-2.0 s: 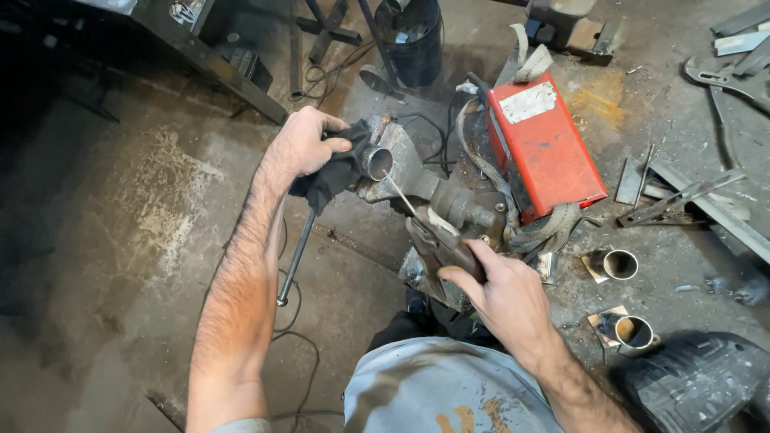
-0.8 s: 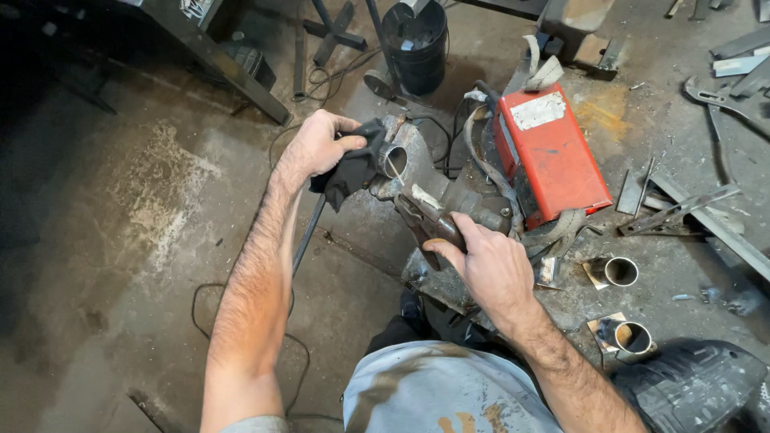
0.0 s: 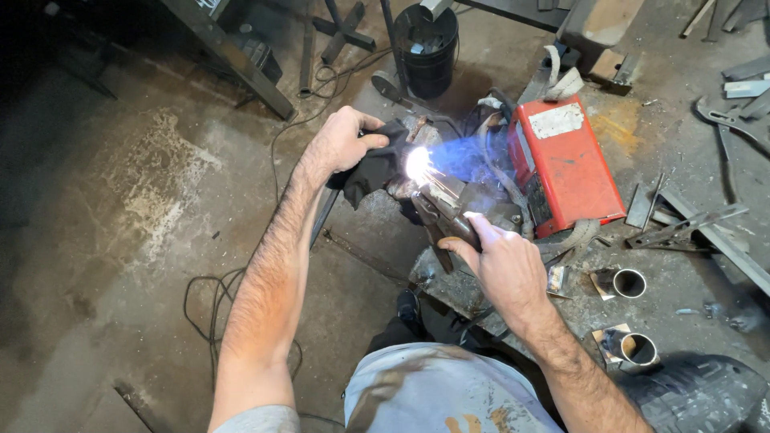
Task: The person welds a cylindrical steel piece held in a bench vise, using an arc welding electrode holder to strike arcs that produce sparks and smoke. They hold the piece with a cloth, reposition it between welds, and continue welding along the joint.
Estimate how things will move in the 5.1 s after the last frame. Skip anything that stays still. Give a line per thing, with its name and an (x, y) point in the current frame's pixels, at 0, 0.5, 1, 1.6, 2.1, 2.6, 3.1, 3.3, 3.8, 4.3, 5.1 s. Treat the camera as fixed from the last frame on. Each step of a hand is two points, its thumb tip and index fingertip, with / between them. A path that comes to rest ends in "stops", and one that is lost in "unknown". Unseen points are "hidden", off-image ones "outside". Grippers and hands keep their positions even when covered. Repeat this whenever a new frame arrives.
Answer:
welding electrode holder with rod: (448, 221) (439, 220) (439, 218) (438, 217) (541, 303) (554, 303) (551, 301) (548, 300) (554, 304) (552, 312) (551, 317)
black cloth: (374, 164) (371, 172) (375, 172) (375, 175) (376, 174) (368, 171) (366, 171) (368, 169) (367, 172) (356, 144) (374, 170)
short steel pipe with base plate: (415, 161) (412, 163) (413, 166) (416, 167) (420, 168) (413, 167) (412, 168) (413, 167) (408, 166) (399, 163) (404, 159)
left hand: (382, 143)/(382, 126) (382, 144)/(382, 128) (384, 147)/(384, 131) (387, 148)/(386, 131) (386, 148)/(386, 130) (378, 148)/(377, 133) (377, 150)/(377, 136) (378, 150)/(378, 134) (377, 142)/(376, 128) (347, 114)/(344, 99) (368, 150)/(359, 143)
right hand: (444, 245)/(466, 219) (437, 245)/(458, 220) (437, 241)/(459, 217) (438, 240)/(459, 222) (538, 328)/(545, 314) (554, 325)/(547, 308) (554, 326)/(548, 298) (551, 325)/(544, 301) (557, 326)/(549, 308) (554, 334)/(548, 321) (555, 339)/(546, 327)

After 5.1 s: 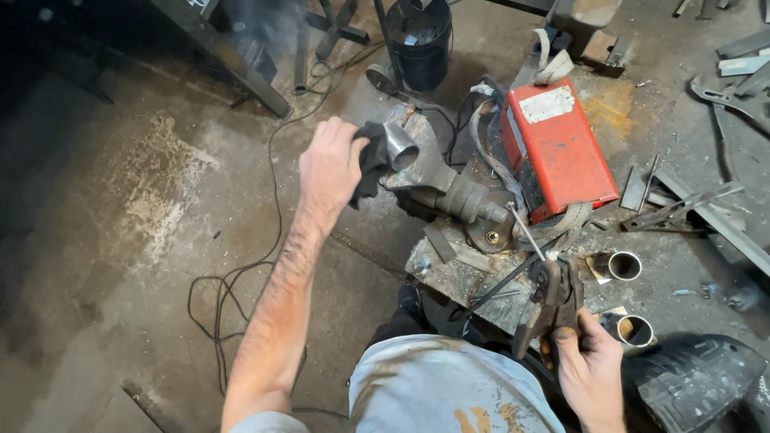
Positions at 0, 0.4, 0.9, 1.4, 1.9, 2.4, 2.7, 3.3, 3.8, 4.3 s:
welding electrode holder with rod: (553, 301) (543, 294) (506, 283) (443, 220) (425, 204) (428, 202) (424, 201) (424, 201) (424, 202) (457, 208)
black cloth: (371, 159) (352, 157) (339, 162) (345, 164) (348, 162) (349, 164) (348, 166) (356, 172) (359, 179) (364, 179)
left hand: (364, 139)/(354, 132) (365, 125)/(355, 116) (359, 126)/(354, 117) (358, 127)/(352, 120) (358, 126)/(350, 121) (357, 127)/(350, 123) (357, 128)/(352, 123) (357, 132)/(356, 124) (361, 132)/(359, 126) (366, 135)/(357, 131)
right hand: (558, 322)/(550, 311) (546, 316)/(541, 301) (514, 310)/(521, 290) (440, 247)/(467, 218) (427, 233)/(453, 199) (431, 232)/(457, 192) (427, 230)/(454, 193) (423, 228)/(449, 196) (426, 228)/(453, 189) (456, 213)/(471, 194)

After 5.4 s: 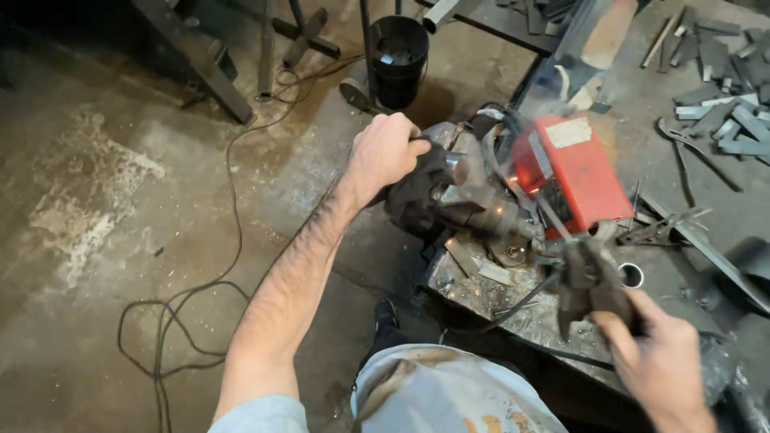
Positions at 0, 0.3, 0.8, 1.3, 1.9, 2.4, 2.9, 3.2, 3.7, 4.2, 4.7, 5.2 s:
welding electrode holder with rod: (590, 286) (552, 323) (670, 344) (699, 338) (701, 320) (537, 284) (513, 252) (497, 236) (485, 227) (481, 224) stops
black cloth: (417, 186) (410, 191) (380, 194) (403, 198) (410, 194) (408, 193) (405, 192) (403, 192) (404, 192) (402, 196) stops
short steel pipe with base plate: (452, 166) (449, 170) (432, 178) (442, 182) (446, 176) (446, 172) (443, 174) (441, 173) (442, 175) (442, 175) (439, 177) (435, 178)
left hand: (427, 147)/(416, 137) (418, 150)/(409, 143) (404, 155)/(390, 143) (409, 160)/(394, 151) (418, 158)/(406, 152) (415, 160)/(403, 153) (408, 161)/(401, 154) (405, 161)/(399, 153) (407, 161)/(398, 154) stops
right hand: (599, 315)/(617, 298) (547, 342)/(568, 333) (665, 352)/(679, 370) (704, 337)/(728, 356) (693, 350)/(699, 350) (543, 307)/(560, 277) (524, 276)/(535, 247) (508, 259)/(518, 234) (497, 250)/(509, 221) (492, 245)/(503, 220) (488, 241)/(501, 218) (486, 236)/(498, 216)

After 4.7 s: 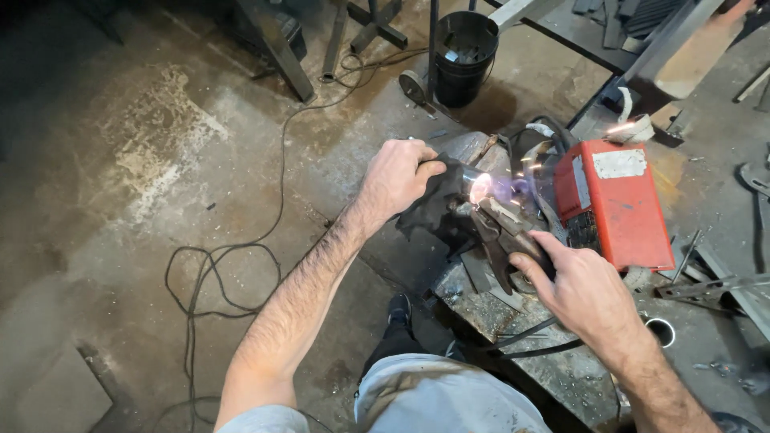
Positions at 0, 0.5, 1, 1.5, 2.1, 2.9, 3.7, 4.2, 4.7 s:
welding electrode holder with rod: (508, 238) (511, 237) (512, 238) (509, 228) (525, 218) (522, 237) (537, 255) (595, 296) (543, 271)
right hand: (517, 262)/(536, 240) (514, 256)/(532, 237) (527, 256)/(541, 223) (520, 260)/(538, 217) (533, 244)/(540, 221) (533, 258)/(542, 216) (528, 264)/(536, 225) (609, 331)/(627, 283) (556, 302)/(571, 270)

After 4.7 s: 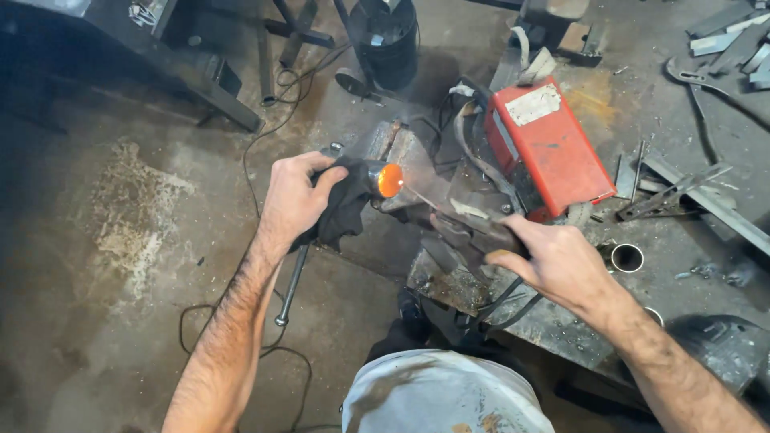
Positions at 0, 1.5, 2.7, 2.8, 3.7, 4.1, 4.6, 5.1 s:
welding electrode holder with rod: (472, 235) (531, 271) (634, 298) (633, 300) (609, 291) (603, 289) (589, 292) (586, 297)
black cloth: (340, 207) (338, 209) (449, 305) (454, 310) (419, 306) (366, 306) (348, 299) (346, 288)
short steel pipe with base plate: (385, 179) (372, 183) (370, 249) (377, 254) (401, 250) (403, 252) (387, 241) (375, 225)
left hand: (340, 170)/(335, 165) (329, 177)/(322, 173) (441, 240)/(448, 257) (473, 259)/(466, 264) (379, 253)/(389, 235) (344, 250)/(347, 253) (318, 251)/(313, 255) (315, 245)/(318, 245)
right hand: (490, 262)/(498, 225) (541, 305)/(558, 275) (644, 333)/(634, 330) (644, 334)/(631, 334) (621, 317)/(611, 306) (613, 316)/(604, 304) (600, 317)/(590, 309) (594, 322)/(584, 316)

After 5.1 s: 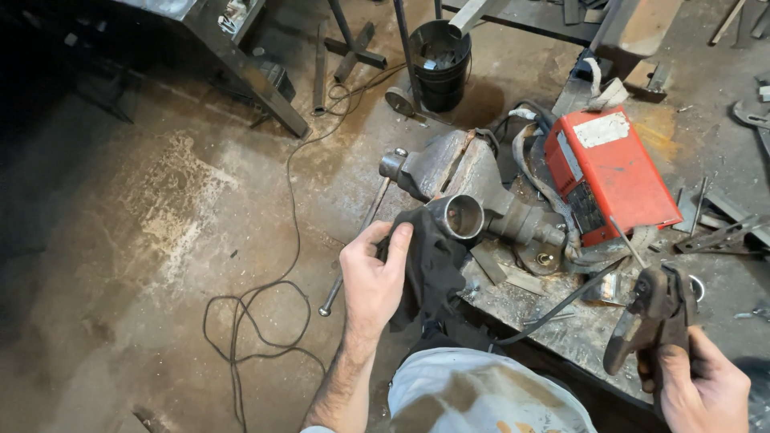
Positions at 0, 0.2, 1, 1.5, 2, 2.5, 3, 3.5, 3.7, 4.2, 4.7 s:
welding electrode holder with rod: (656, 315) (649, 318) (645, 325) (655, 336) (643, 342) (627, 341) (632, 346) (730, 400) (767, 422) outside outside
black cloth: (428, 271) (427, 272) (406, 258) (380, 197) (384, 174) (401, 178) (452, 206) (530, 295) (538, 295) (553, 270) (524, 293)
short steel pipe with base plate: (460, 216) (455, 222) (447, 215) (435, 194) (432, 185) (449, 189) (540, 223) (594, 282) (594, 282) (590, 284) (568, 286)
left hand: (406, 227)/(404, 230) (404, 232)/(404, 235) (401, 214)/(403, 218) (406, 165)/(400, 161) (415, 154)/(412, 150) (427, 143)/(411, 140) (449, 193)/(440, 186) (523, 286)/(519, 278) (537, 293)/(533, 282) (567, 282)/(566, 276) (550, 315)/(547, 316)
right hand: (664, 341)/(652, 335) (658, 344)/(648, 334) (654, 355)/(656, 332) (662, 363)/(663, 335) (649, 371)/(647, 356) (634, 372)/(633, 352) (643, 375)/(645, 352) (730, 422)/(720, 411) outside outside outside

